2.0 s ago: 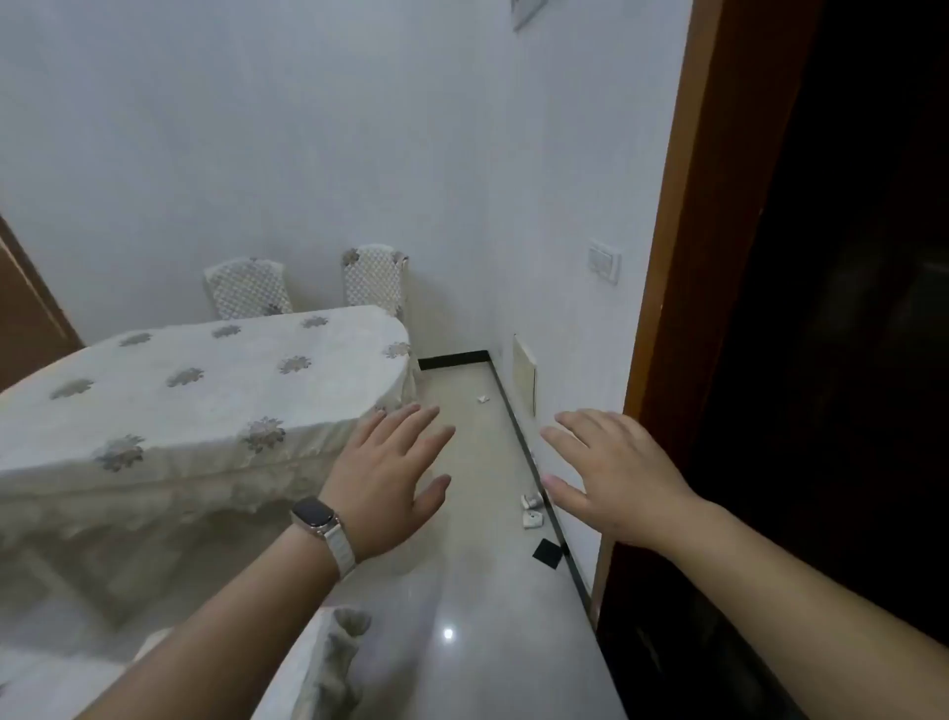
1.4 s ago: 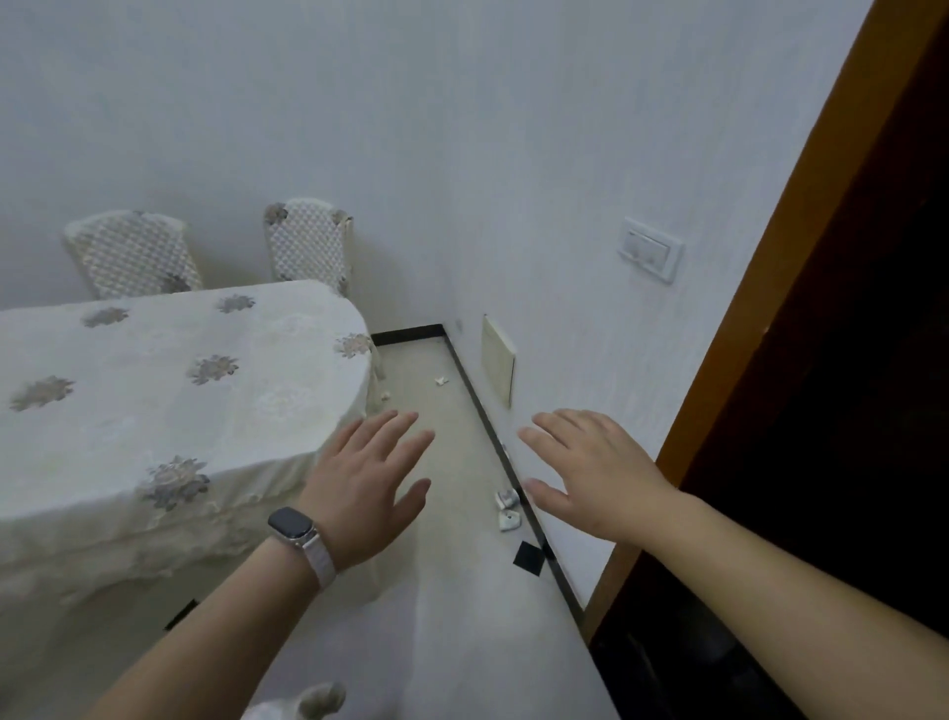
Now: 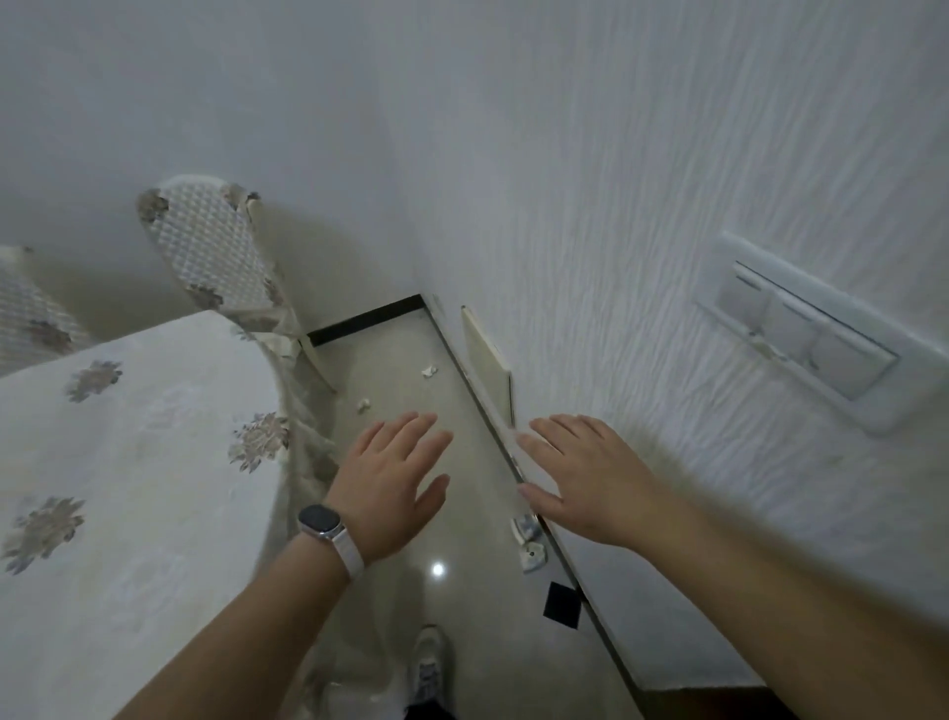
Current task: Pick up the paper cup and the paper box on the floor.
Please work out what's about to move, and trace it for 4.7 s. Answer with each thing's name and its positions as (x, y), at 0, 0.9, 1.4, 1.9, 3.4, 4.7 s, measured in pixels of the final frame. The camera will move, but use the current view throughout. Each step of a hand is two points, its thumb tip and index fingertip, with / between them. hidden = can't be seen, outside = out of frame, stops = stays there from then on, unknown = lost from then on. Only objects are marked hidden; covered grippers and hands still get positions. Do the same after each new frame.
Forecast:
flattened blue-patterned paper cup: (525, 527) (525, 527) (525, 527) (527, 525) (498, 511) (337, 340)
flattened white paper cup with green print: (532, 557) (532, 557) (532, 557) (532, 554) (530, 533) (394, 352)
left hand: (443, 478)/(444, 440) (483, 452)/(490, 438) (499, 520)/(505, 507) (516, 523)/(514, 510) (496, 506)/(490, 505) (325, 332)/(322, 334)
right hand: (526, 484)/(531, 445) (513, 471)/(526, 458) (525, 537)/(535, 532) (524, 550)/(539, 539) (524, 527)/(533, 515) (385, 346)/(386, 335)

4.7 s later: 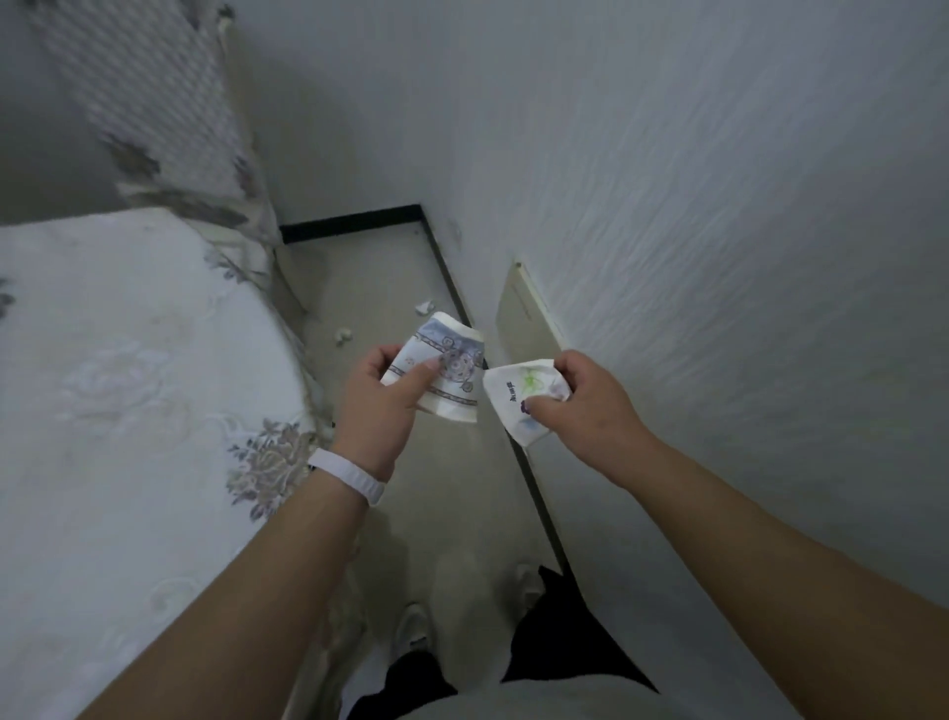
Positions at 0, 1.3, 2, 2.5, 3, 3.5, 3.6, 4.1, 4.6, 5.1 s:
right hand: (529, 400)/(535, 383) outside unknown

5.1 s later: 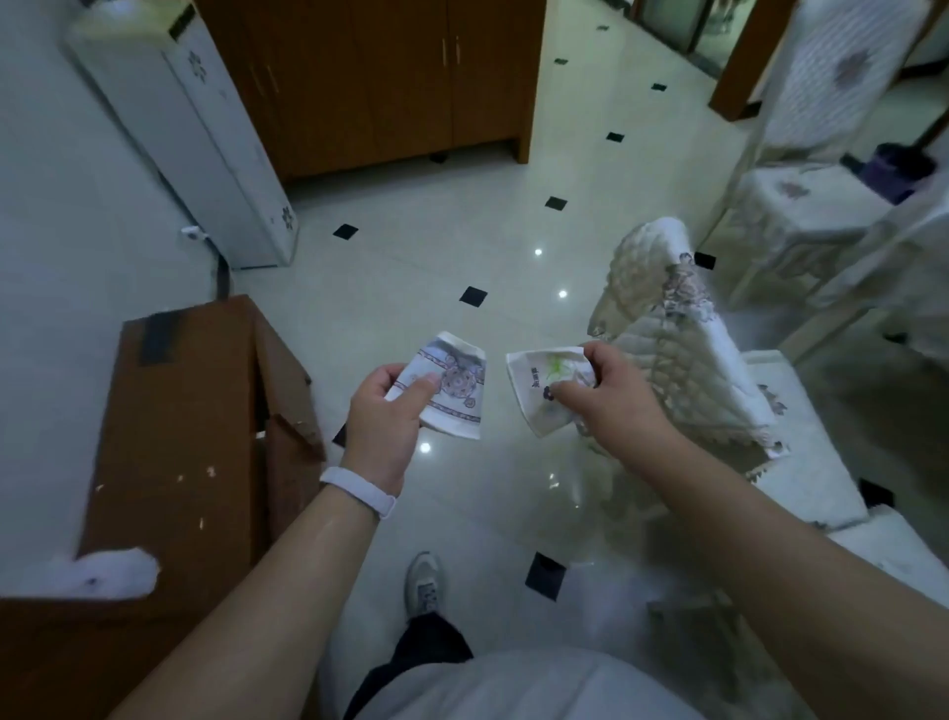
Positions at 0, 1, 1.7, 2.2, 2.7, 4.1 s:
flattened blue-patterned paper cup: (446, 384) (478, 136) (534, 49) outside outside outside
flattened white paper cup with green print: (549, 386) (542, 151) (584, 65) (580, 2) outside outside
left hand: (434, 379)/(427, 377) (471, 130)/(467, 127) (529, 42)/(527, 42) outside outside outside
right hand: (551, 386)/(561, 373) (545, 151)/(553, 145) (587, 65)/(594, 59) (581, 3)/outside outside outside

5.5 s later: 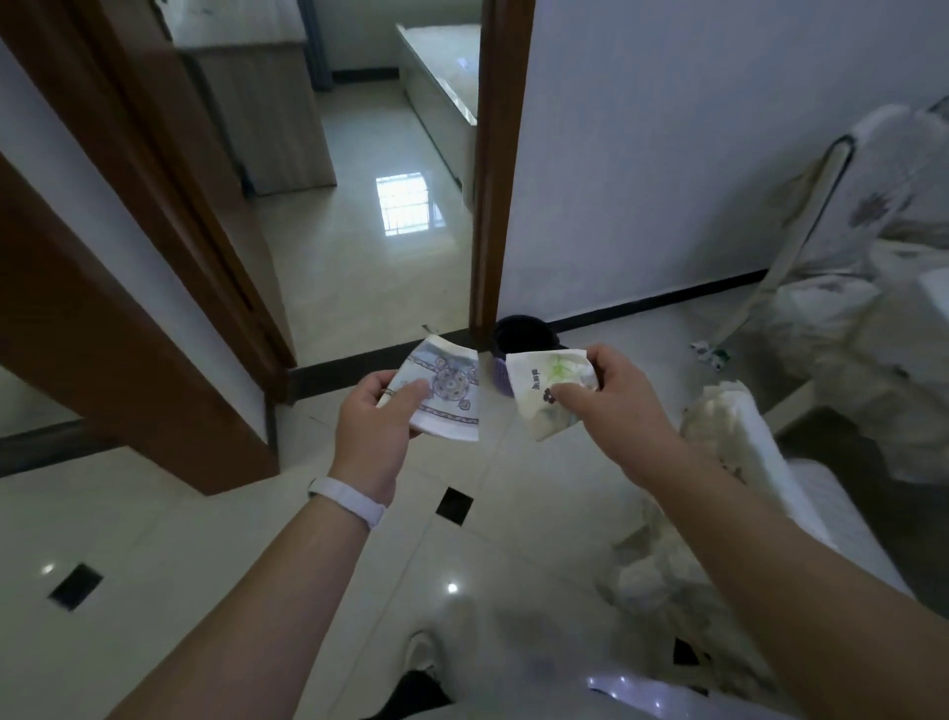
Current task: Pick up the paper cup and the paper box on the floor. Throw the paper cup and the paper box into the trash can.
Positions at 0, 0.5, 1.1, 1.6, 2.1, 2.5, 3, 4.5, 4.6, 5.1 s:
flattened blue-patterned paper cup: (442, 389) (442, 303) (491, 215) (527, 195) (515, 197) (516, 243) (515, 312) hidden hidden hidden
flattened white paper cup with green print: (549, 387) (524, 311) (561, 227) (582, 228) (548, 218) (544, 252) (537, 321) hidden hidden hidden
left hand: (424, 381)/(419, 376) (430, 294)/(427, 291) (483, 207)/(479, 207) (521, 189)/(519, 187) (511, 192)/(510, 190) (514, 240)/(513, 239) (514, 308)/(513, 307) (534, 220)/(541, 221) (541, 208)/(549, 213) (575, 190)/(587, 197)
right hand: (553, 385)/(561, 365) (528, 308)/(537, 297) (566, 224)/(574, 217) (586, 226)/(593, 224) (549, 217)/(556, 217) (545, 252)/(552, 252) (539, 321)/(544, 320) (548, 223)/(560, 241) (551, 219)/(565, 235) (597, 198)/(619, 218)

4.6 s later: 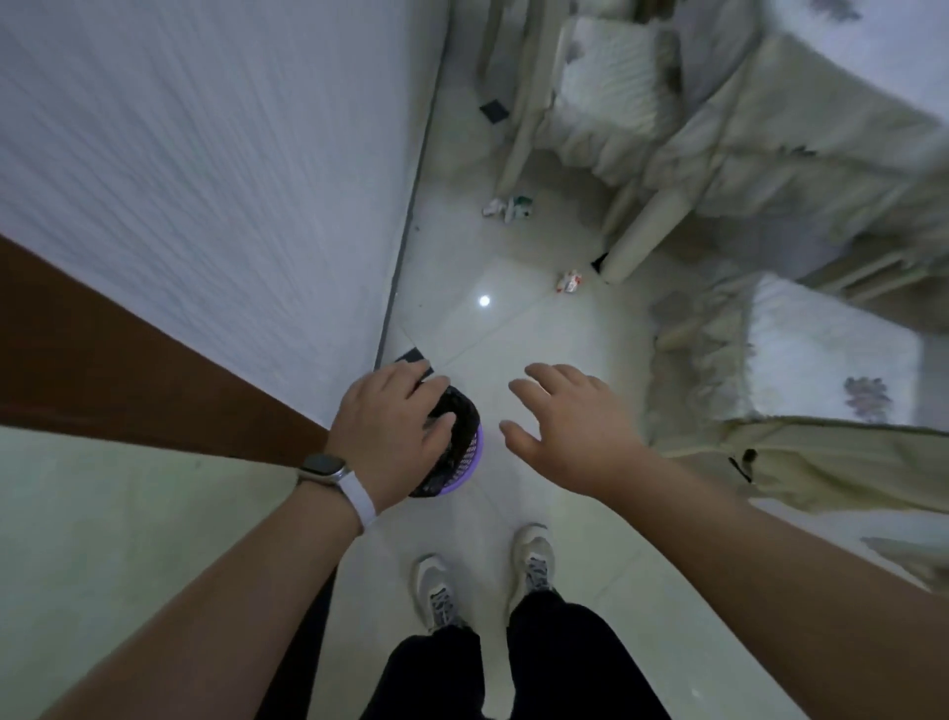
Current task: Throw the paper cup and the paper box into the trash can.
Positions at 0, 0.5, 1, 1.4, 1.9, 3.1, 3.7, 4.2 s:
left hand: (444, 414)/(436, 386) (570, 380)/(558, 344) (665, 217)/(641, 196) (744, 130)/(709, 115) (679, 51)/(661, 52) (549, 196)/(543, 192) (517, 216)/(508, 200) (519, 215)/(506, 210)
right hand: (508, 424)/(523, 401) (704, 396)/(705, 357) (784, 249)/(782, 223) (844, 141)/(827, 143) (762, 66)/(755, 81) (591, 219)/(594, 215) (562, 275)/(564, 263) (563, 281)/(564, 278)

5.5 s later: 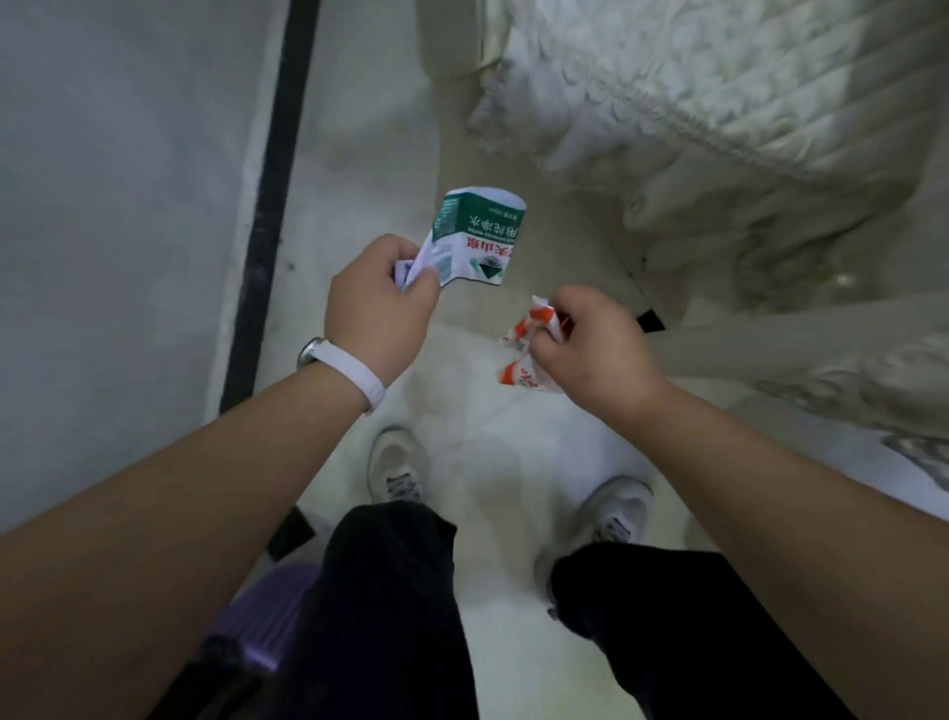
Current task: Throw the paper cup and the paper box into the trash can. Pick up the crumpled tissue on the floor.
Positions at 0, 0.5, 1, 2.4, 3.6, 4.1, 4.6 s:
green and white bottle label: (470, 240) (262, 279) hidden outside outside hidden hidden
crumpled red and white wrapper: (532, 346) (481, 402) outside outside hidden hidden hidden
left hand: (424, 267)/(422, 280) (213, 365)/(207, 386) unknown
right hand: (538, 325)/(559, 339) (497, 356)/(562, 390) outside outside outside unknown

